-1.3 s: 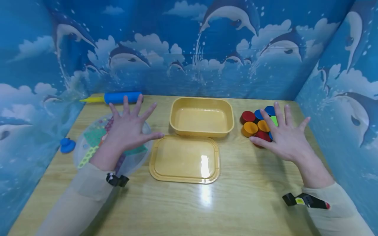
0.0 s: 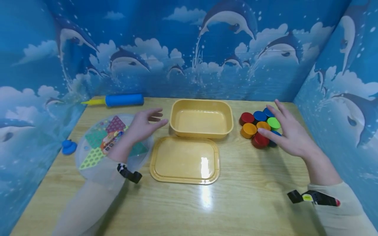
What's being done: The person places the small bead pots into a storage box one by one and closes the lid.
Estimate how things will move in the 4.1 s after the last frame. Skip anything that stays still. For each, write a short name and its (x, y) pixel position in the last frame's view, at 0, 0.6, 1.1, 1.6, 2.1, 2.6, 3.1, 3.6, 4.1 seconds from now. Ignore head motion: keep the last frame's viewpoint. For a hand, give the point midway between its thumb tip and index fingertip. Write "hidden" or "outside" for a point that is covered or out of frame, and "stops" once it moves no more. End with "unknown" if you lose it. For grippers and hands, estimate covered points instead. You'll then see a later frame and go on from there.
blue bead pot: (274, 137) (274, 137) (274, 137) (274, 137) (274, 137) (276, 137) (277, 137) (279, 133) (269, 123)
left hand: (165, 114) (169, 117) stops
right hand: (264, 117) (268, 119) (273, 119) (279, 123) (277, 135) (274, 137) (275, 137) (278, 132) (268, 123)

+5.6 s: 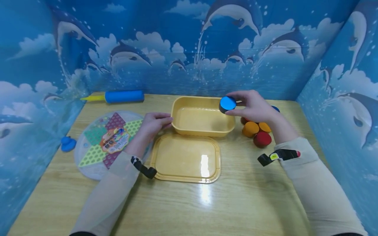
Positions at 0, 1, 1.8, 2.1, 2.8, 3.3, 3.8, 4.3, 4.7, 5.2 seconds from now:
blue bead pot: (227, 105) (194, 105) (185, 112) stops
right hand: (226, 104) (192, 106) (183, 111) (180, 111) (187, 109) (202, 108) (219, 106) (240, 109) (256, 115) (272, 115)

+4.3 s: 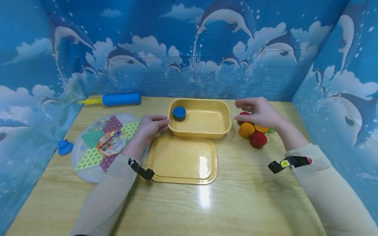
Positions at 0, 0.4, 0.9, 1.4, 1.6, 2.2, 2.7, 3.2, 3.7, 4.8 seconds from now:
green bead pot: (271, 130) (271, 130) (271, 130) (271, 130) (271, 130) (273, 123) (277, 123) (273, 115) (253, 106) (210, 106)
right hand: (235, 110) (250, 116) (267, 115) (274, 120) (274, 122) (271, 124) (275, 123) (271, 114) (251, 105) (209, 107)

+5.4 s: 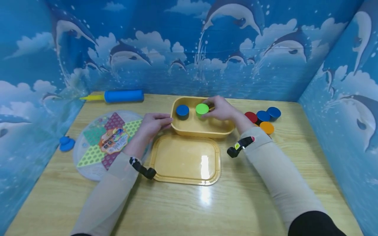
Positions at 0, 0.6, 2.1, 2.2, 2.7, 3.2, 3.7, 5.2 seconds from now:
right hand: (200, 112) (195, 114) (223, 109) (227, 109) (244, 114) (259, 122) (269, 131) (264, 142)

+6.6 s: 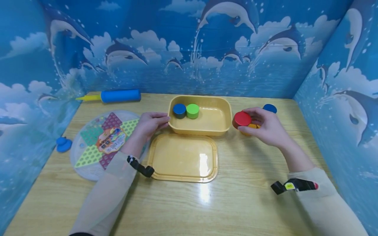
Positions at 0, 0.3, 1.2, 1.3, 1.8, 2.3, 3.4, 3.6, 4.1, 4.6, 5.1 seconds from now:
red bead pot: (242, 120) (231, 115) (210, 109) (209, 109) (207, 110) stops
right hand: (240, 120) (230, 115) (208, 108) (207, 108) (204, 110) (206, 109) (250, 112) (258, 117) (263, 124) stops

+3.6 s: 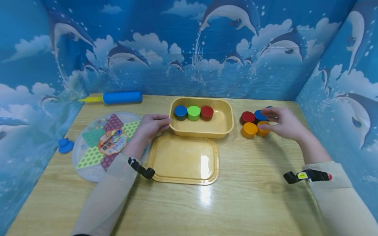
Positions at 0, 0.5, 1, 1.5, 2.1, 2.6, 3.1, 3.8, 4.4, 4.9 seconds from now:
orange bead pot: (263, 129) (263, 129) (265, 128) (266, 128) (267, 123) (256, 118) (241, 112) (226, 108) (221, 111) (219, 113)
right hand: (259, 119) (265, 126) (263, 128) (263, 127) (265, 122) (254, 116) (241, 111) (226, 108) (219, 110) (217, 113)

